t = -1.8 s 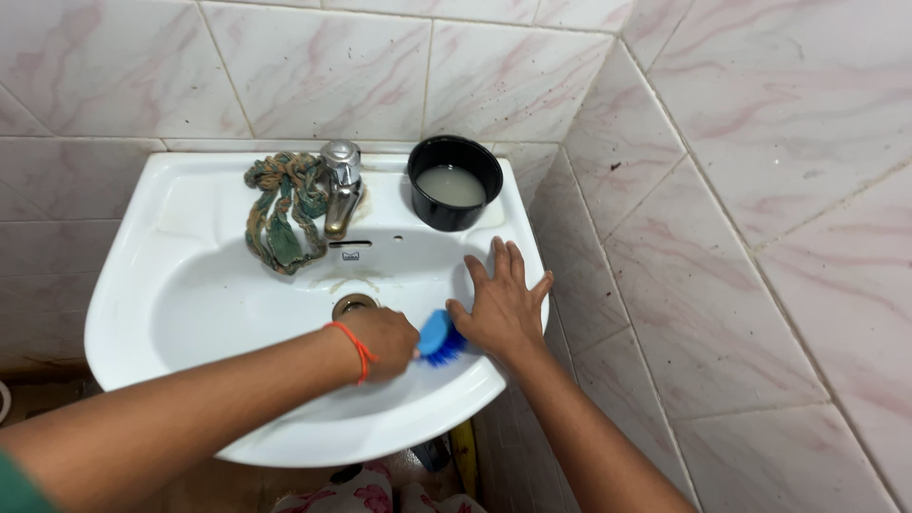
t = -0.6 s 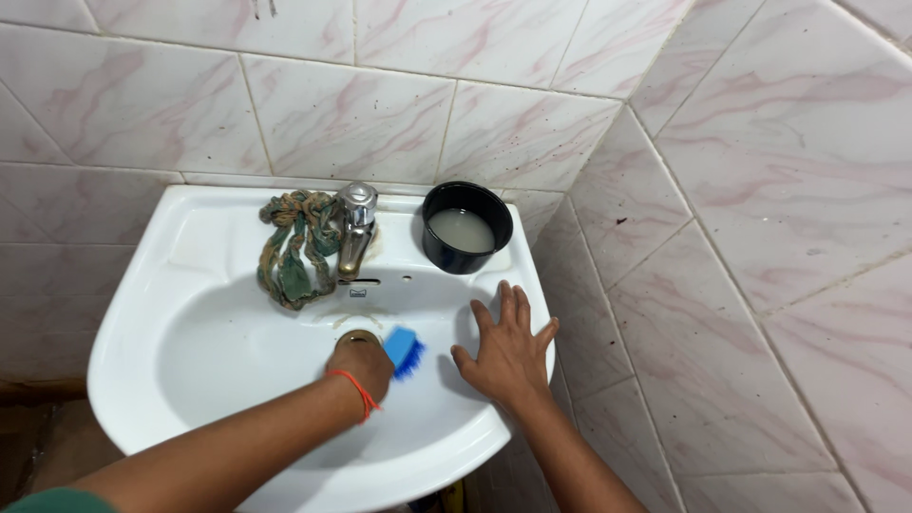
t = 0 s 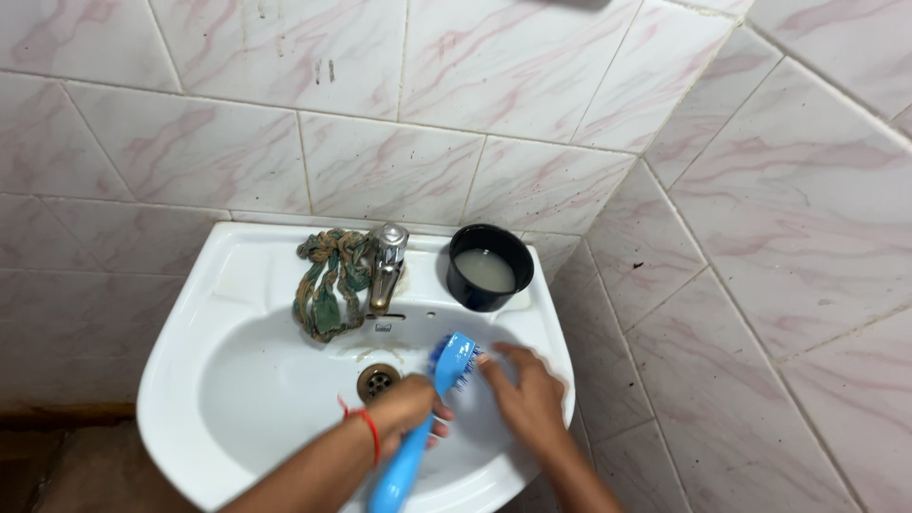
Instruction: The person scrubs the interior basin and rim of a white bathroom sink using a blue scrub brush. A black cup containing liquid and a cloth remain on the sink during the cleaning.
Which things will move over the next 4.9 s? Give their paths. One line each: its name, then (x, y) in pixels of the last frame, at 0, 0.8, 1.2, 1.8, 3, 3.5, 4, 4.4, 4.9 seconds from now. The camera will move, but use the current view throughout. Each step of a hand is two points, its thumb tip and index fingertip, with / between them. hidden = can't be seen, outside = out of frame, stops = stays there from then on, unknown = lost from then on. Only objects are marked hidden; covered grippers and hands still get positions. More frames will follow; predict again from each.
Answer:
blue scrub brush: (432, 402) (476, 392) (461, 387) (405, 375) (379, 408) (405, 385) (388, 389) (439, 369) (436, 360)
left hand: (435, 402)/(443, 402) (346, 356)/(353, 331) (262, 338)/(303, 288) (264, 335)/(303, 286) (262, 334)/(306, 277) stops
right hand: (476, 364)/(489, 350) (508, 391)/(488, 387) (464, 379)/(491, 382) (410, 379)/(437, 382) (392, 402)/(431, 416) (401, 386)/(429, 387) (392, 388)/(428, 398) (429, 381)/(462, 379) (418, 361)/(445, 367)

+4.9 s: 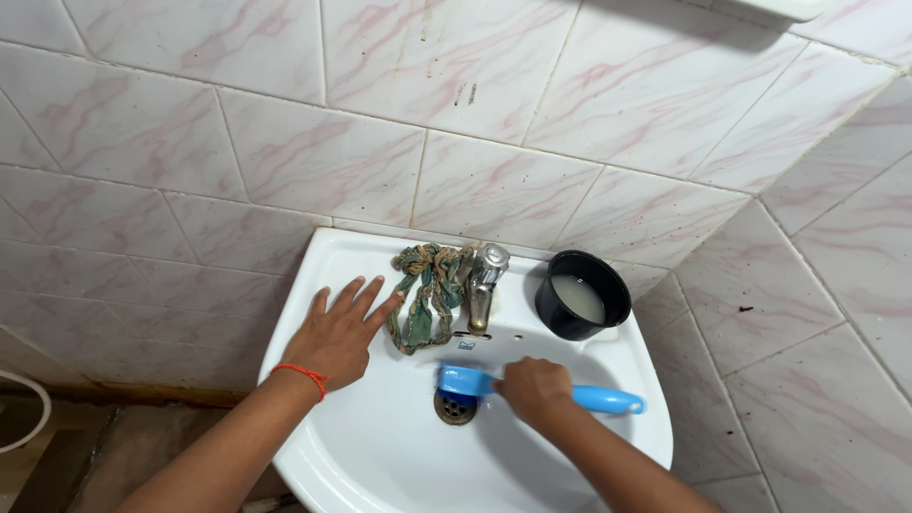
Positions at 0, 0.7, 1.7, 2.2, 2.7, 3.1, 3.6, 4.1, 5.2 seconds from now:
blue scrub brush: (513, 388) (530, 392) (491, 387) (495, 379) (492, 382) (558, 381) (562, 381) (547, 384) (556, 385)
right hand: (494, 387)/(520, 396) (507, 393)/(533, 395) (464, 388)/(494, 392) (470, 383)/(493, 374) (461, 384)/(488, 382) (520, 385)/(533, 378) (523, 386)/(538, 376) (509, 387)/(536, 385) (517, 386)/(542, 384)

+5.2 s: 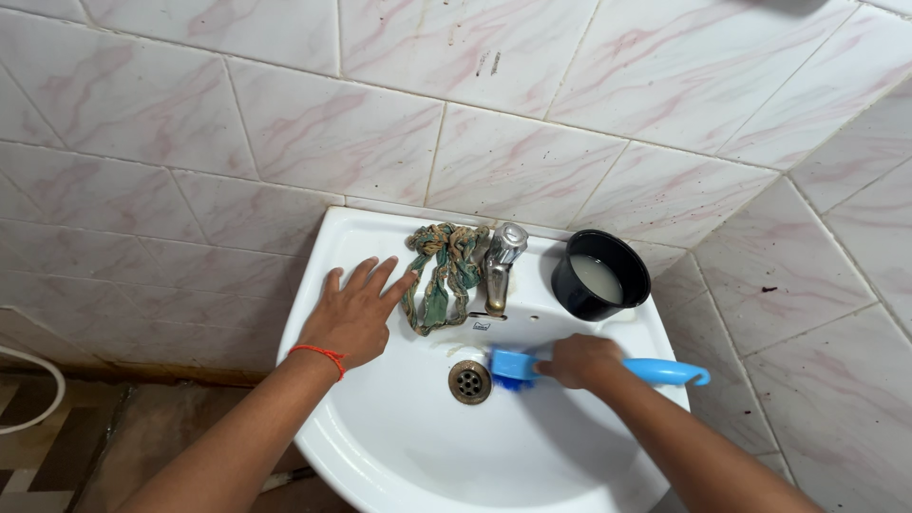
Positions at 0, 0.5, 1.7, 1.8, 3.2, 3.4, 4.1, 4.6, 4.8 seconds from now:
blue scrub brush: (573, 368) (565, 373) (439, 424) (467, 437) (528, 385) (549, 375) (531, 370) (494, 388) (489, 392)
left hand: (367, 321)/(407, 273) (369, 323)/(409, 271) (407, 317)/(411, 272) (408, 317)/(411, 272) (385, 325)/(412, 272) stops
right hand: (533, 369)/(558, 366) (526, 373)/(559, 375) (464, 412)/(467, 423) (483, 420)/(489, 433) (522, 389)/(527, 390) (527, 389)/(536, 388) (522, 384)/(523, 384) (508, 388)/(528, 402) (493, 397)/(516, 400)

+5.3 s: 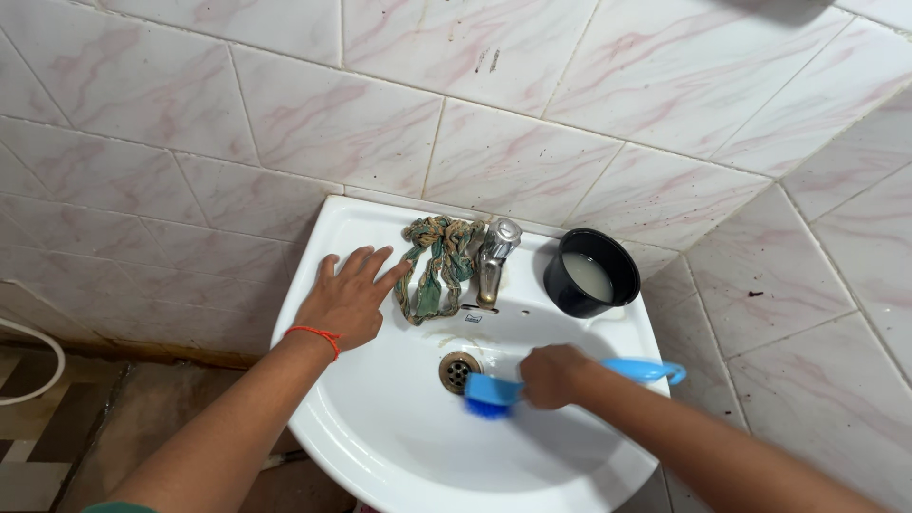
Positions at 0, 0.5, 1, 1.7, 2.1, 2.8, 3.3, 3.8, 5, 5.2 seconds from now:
blue scrub brush: (547, 385) (516, 385) (508, 374) (510, 367) (509, 367) (487, 374) (513, 311) (551, 304) (553, 278) (545, 298)
green and brown ragged cloth: (437, 266) (437, 266) (437, 266) (437, 266) (437, 266) (437, 266) (437, 266) (413, 273) (385, 270) (385, 270)
left hand: (363, 306)/(402, 261) (363, 311)/(401, 263) (363, 307)/(403, 257) (359, 312)/(396, 259) (358, 313)/(397, 259) (352, 309)/(392, 258) (365, 288)/(375, 268) (338, 252)/(357, 231) (475, 275)/(479, 226) (490, 286)/(473, 225)
right hand: (528, 395)/(537, 387) (493, 396)/(505, 390) (490, 388)/(502, 382) (493, 371)/(494, 374) (492, 375)/(496, 374) (463, 377)/(462, 370) (512, 318)/(511, 309) (523, 304)/(521, 293) (541, 276)/(539, 277) (552, 305)/(552, 301)

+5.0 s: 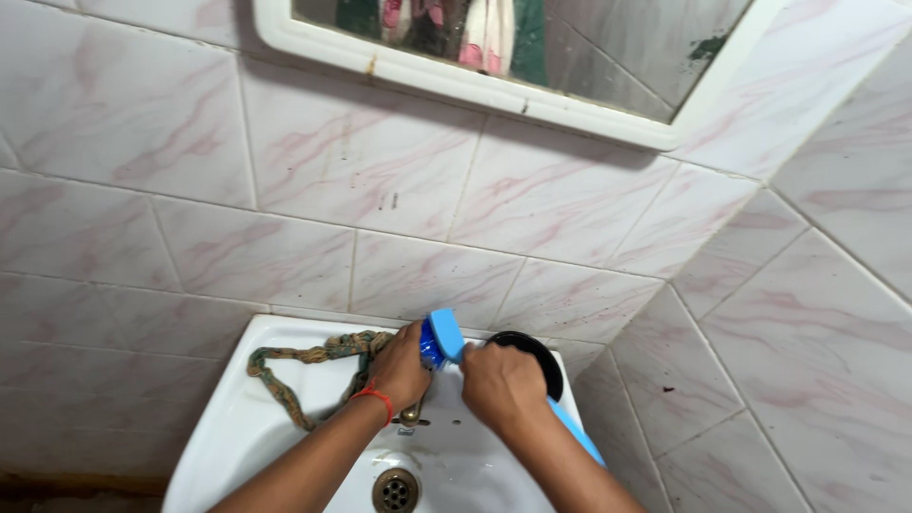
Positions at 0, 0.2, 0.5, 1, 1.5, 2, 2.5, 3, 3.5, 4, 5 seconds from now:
blue scrub brush: (487, 373) (478, 395) (441, 391) (371, 381) (344, 397) (407, 407) (541, 410) (463, 386) (460, 386) (473, 397) (527, 401)
black plastic cup: (530, 362) (530, 362) (530, 362) (529, 381) (459, 483) (415, 486) stops
left hand: (420, 369)/(424, 321) (433, 381)/(417, 321) (439, 398)/(443, 390) (392, 364)/(403, 368) (371, 379)/(379, 390) (406, 370)/(432, 387) (444, 367)/(443, 329) (442, 364)/(450, 319) (442, 365)/(450, 326) (437, 360)/(444, 323) (434, 360)/(445, 325)
right hand: (475, 372)/(476, 372) (483, 403)/(487, 397) (450, 380)/(441, 370) (511, 418)/(513, 410) outside (448, 471)/(435, 462) (542, 423)/(555, 403) (465, 430)/(472, 394) (471, 430)/(474, 407) (489, 425)/(490, 409) (536, 432)/(539, 414)

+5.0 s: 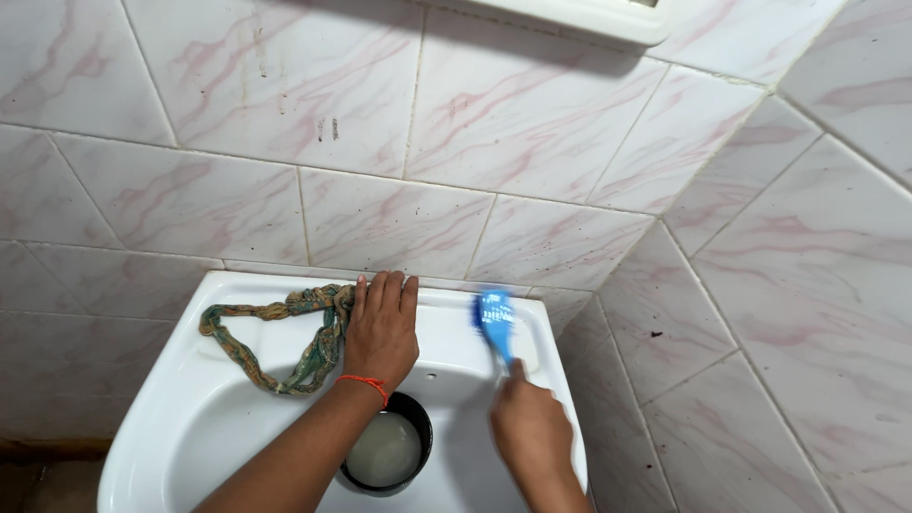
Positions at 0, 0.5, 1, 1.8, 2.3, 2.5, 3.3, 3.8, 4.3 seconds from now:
blue scrub brush: (506, 353) (515, 361) (528, 362) (450, 415) (455, 407) (508, 425) (543, 347) (528, 352) (531, 356)
right hand: (515, 384)/(520, 365) (517, 396)/(524, 380) (535, 391)/(542, 375) (454, 455)/(466, 428) (470, 449)/(476, 432) (513, 448)/(519, 427) (566, 369)/(566, 379) (536, 374)/(536, 372) (539, 382)/(541, 380)

